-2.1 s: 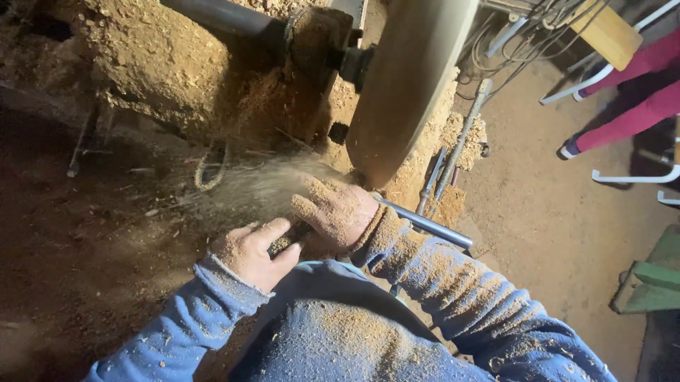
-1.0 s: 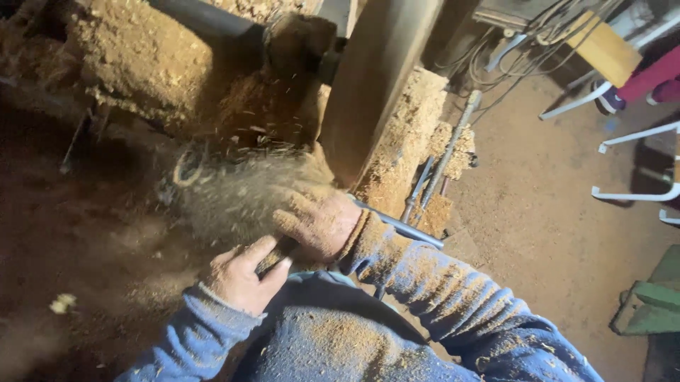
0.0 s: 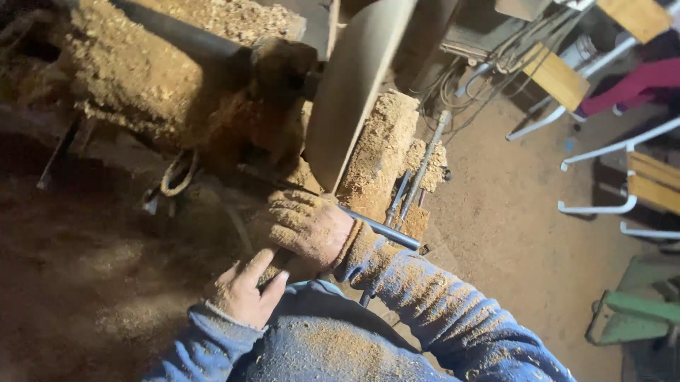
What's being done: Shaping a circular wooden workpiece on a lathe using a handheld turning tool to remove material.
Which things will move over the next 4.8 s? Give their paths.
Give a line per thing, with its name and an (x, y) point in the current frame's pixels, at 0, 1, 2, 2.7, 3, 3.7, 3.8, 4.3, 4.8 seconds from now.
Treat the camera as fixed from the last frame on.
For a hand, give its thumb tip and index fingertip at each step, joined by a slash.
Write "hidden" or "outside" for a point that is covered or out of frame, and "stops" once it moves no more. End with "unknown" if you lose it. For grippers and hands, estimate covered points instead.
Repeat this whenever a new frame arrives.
flat steel turning chisel: (283, 258) (248, 219) (240, 204) (241, 201) (241, 203) (250, 210) (253, 210) (259, 215) (257, 222)
left hand: (282, 277)/(271, 251) (255, 236)/(233, 223) (244, 226)/(227, 215) (242, 221)/(229, 213) (246, 222)/(228, 215) (258, 231)/(243, 221) (262, 232)/(247, 214) (267, 237)/(254, 219) (262, 242)/(243, 233)
right hand: (270, 262)/(260, 235) (231, 223)/(237, 184) (240, 191)/(227, 166) (236, 192)/(221, 165) (236, 195)/(217, 167) (242, 202)/(218, 169) (249, 206)/(227, 172) (256, 222)/(234, 181) (256, 221)/(239, 188)

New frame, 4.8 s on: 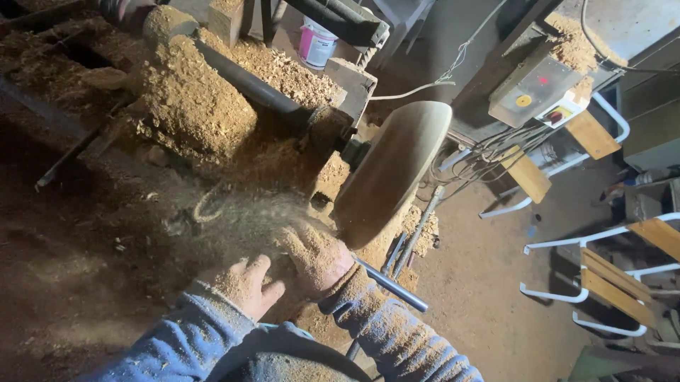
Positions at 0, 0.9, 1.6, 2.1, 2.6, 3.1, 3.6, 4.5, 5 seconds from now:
flat steel turning chisel: (280, 264) (281, 272) (280, 282) (282, 294) (288, 302) (277, 340) (232, 345) (406, 308) (408, 271)
left hand: (280, 285)/(261, 272) (283, 293)/(266, 283) (294, 302)/(269, 297) (306, 309)/(272, 310) (319, 315)/(284, 317) (295, 354)/(275, 350) outside/(196, 376) (228, 373)/(229, 355) unknown
right hand: (280, 263)/(277, 231) (284, 284)/(292, 279) (294, 285)/(284, 246) (297, 323)/(289, 261) (305, 321)/(298, 272) (295, 333)/(291, 326) outside/(280, 369) (414, 310)/(411, 326) (407, 277)/(410, 284)

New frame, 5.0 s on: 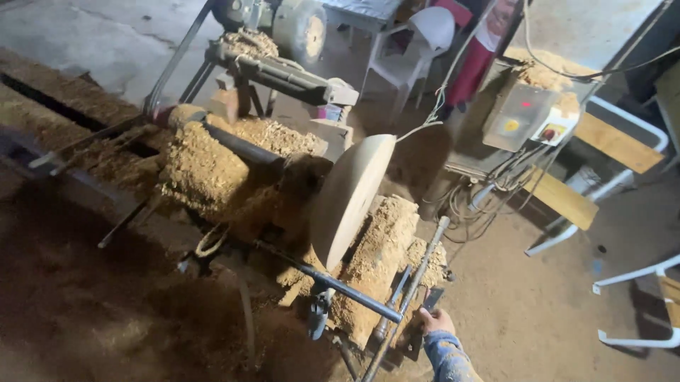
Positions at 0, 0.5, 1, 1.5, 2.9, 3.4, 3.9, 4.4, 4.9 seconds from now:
coil spring lever handle: (319, 316) (319, 316) (319, 316) (319, 315) (357, 361) (342, 367) (322, 370) (312, 360) (308, 345)
right hand: (421, 310)/(427, 319) (427, 312)/(422, 319) (342, 349)/(343, 344) (295, 325)/(319, 315) outside outside outside outside/(305, 364) (281, 367)/(305, 343)

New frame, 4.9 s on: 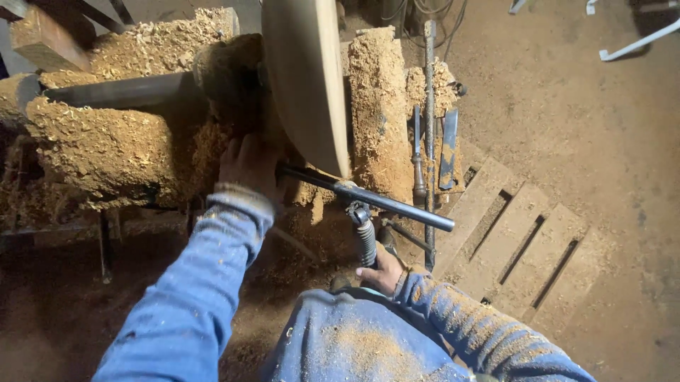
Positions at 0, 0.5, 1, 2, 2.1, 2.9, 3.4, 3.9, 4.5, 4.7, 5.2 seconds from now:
metal tool rest bar: (361, 194) (347, 187) (347, 187) (345, 186) (346, 188) (346, 187) (346, 188) (336, 178) (331, 179) (328, 177) (334, 179)
coil spring lever handle: (364, 240) (371, 242) (375, 244) (379, 250) (385, 252) (391, 247) (387, 249) (372, 255) (371, 252) (362, 255) (364, 261)
left hand: (283, 162)/(277, 153) (352, 273)/(335, 261) (388, 275)/(379, 283) (412, 285)/(412, 294) (423, 286)/(423, 294) (439, 273)/(444, 280) (424, 284)/(427, 288) (397, 296)/(391, 307) (397, 293)/(389, 303) (388, 302)/(386, 312) (389, 303)/(392, 306)
right hand: (353, 272)/(360, 239) (368, 280)/(374, 247) (381, 283)/(379, 269) (387, 212)/(392, 202) (387, 212)/(392, 203) (386, 217)/(388, 196) (385, 215)/(394, 208) (386, 208)/(388, 203) (384, 205)/(380, 193) (381, 206)/(380, 195) (393, 207)/(390, 207)

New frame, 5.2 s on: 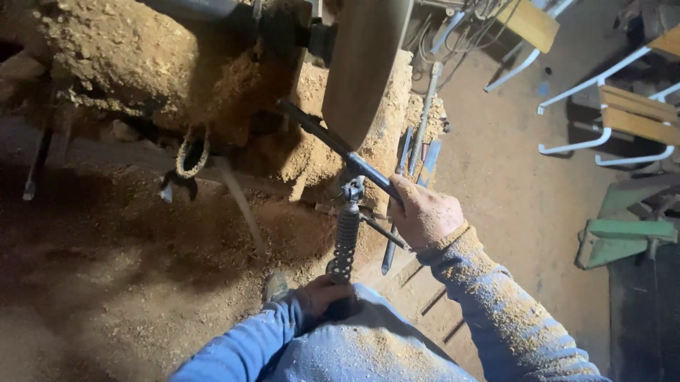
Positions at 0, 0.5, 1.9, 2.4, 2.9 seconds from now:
flat steel turning chisel: (429, 162) (429, 162) (429, 162) (448, 158) (526, 222)
metal tool rest bar: (348, 156) (348, 157) (358, 169) stops
coil spring lever handle: (345, 244) (343, 246) (358, 206) stops
left hand: (356, 290)/(356, 296) (349, 301)/(346, 310) unknown
right hand: (396, 196)/(392, 196) (388, 196)/(401, 207) (426, 183)/(434, 181) (434, 150)/(437, 159) (520, 202)/(510, 205)

